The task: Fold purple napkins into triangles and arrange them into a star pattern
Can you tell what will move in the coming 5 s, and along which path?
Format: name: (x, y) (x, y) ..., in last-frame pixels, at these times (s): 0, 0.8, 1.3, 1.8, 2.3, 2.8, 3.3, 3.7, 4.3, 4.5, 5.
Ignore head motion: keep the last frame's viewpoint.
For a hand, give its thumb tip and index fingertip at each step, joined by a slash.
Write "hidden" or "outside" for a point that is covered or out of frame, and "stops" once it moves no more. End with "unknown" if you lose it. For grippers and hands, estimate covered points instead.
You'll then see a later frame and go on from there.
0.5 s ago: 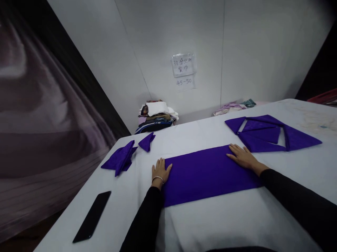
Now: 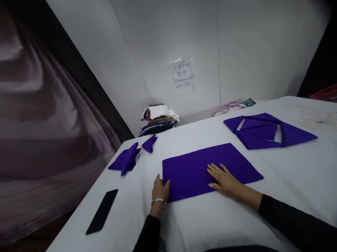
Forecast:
purple cloth napkin: (204, 170) (220, 168) (227, 164) (228, 161) (226, 160) (226, 160) (226, 160) (226, 160) (226, 160) (225, 161) (221, 168)
left hand: (167, 180)/(159, 174) (223, 151)/(219, 145) (217, 165)/(215, 159) (223, 173)/(216, 163) (222, 173)/(215, 163) (213, 155)/(205, 149) (214, 156)/(206, 148) (222, 169)/(212, 158) (229, 186)/(222, 168) (224, 193)/(227, 180) (202, 187)/(212, 182)
right hand: (210, 186)/(206, 171) (233, 152)/(224, 151) (238, 156)/(232, 153) (244, 160)/(239, 151) (247, 160)/(244, 150) (230, 171)/(227, 157) (232, 165)/(229, 152) (223, 152)/(223, 144) (246, 177)/(237, 164) (255, 184)/(243, 171) (249, 195)/(234, 184)

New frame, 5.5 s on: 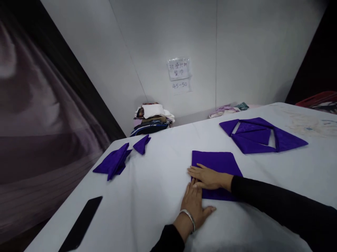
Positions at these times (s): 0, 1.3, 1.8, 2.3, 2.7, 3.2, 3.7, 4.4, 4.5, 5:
purple cloth napkin: (217, 169) (217, 169) (217, 169) (217, 169) (217, 169) (217, 169) (217, 169) (217, 173) (216, 174) (199, 180)
left hand: (215, 209)/(202, 183) (205, 200)/(200, 183) (208, 196)/(204, 179) (211, 172)/(201, 161) (193, 161)/(185, 155) (210, 220)/(201, 191) (212, 225)/(201, 193) (192, 194)/(200, 191) (188, 188)/(196, 189) (182, 173)/(184, 166)
right hand: (195, 187)/(187, 173) (225, 211)/(215, 185) (235, 226)/(223, 192) (223, 227)/(211, 195) (222, 226)/(211, 194) (221, 220)/(208, 191) (194, 169)/(189, 159) (228, 155)/(223, 152) (229, 156)/(225, 155) (227, 183)/(221, 172)

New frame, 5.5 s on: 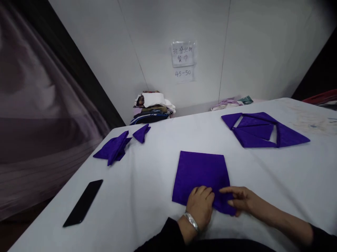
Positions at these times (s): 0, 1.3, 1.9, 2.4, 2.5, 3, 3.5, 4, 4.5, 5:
purple cloth napkin: (203, 178) (191, 169) (191, 169) (191, 169) (191, 168) (194, 165) stops
left hand: (211, 204)/(216, 193) (173, 192)/(169, 179) (171, 192)/(170, 181) (169, 193)/(171, 189) (169, 194)/(171, 189) (194, 169)/(191, 160) stops
right hand: (227, 202)/(217, 188) (191, 156)/(190, 151) (191, 155)/(190, 150) (191, 155)/(190, 150) (190, 155)/(190, 150) (190, 155)/(190, 150) (189, 157)/(187, 151) (205, 147)/(205, 143) (199, 153)/(197, 145) (202, 160)/(198, 149)

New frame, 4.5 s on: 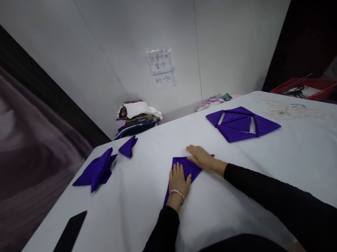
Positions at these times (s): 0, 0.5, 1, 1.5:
left hand: (189, 175)/(181, 165) (190, 175)/(182, 166) (191, 176)/(182, 163) (175, 195)/(167, 184)
right hand: (190, 158)/(187, 150) (193, 164)/(189, 153) (178, 176)/(172, 164) (179, 175)/(174, 164)

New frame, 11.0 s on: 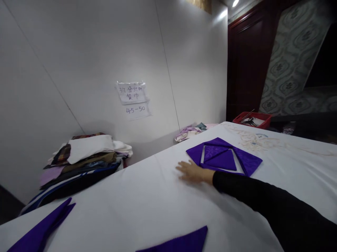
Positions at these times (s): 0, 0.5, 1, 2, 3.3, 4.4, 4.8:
purple cloth napkin: (182, 244) (182, 244) (182, 244) (182, 244) (182, 244) outside outside
right hand: (181, 182)/(176, 170) outside outside outside outside/(180, 241) outside unknown

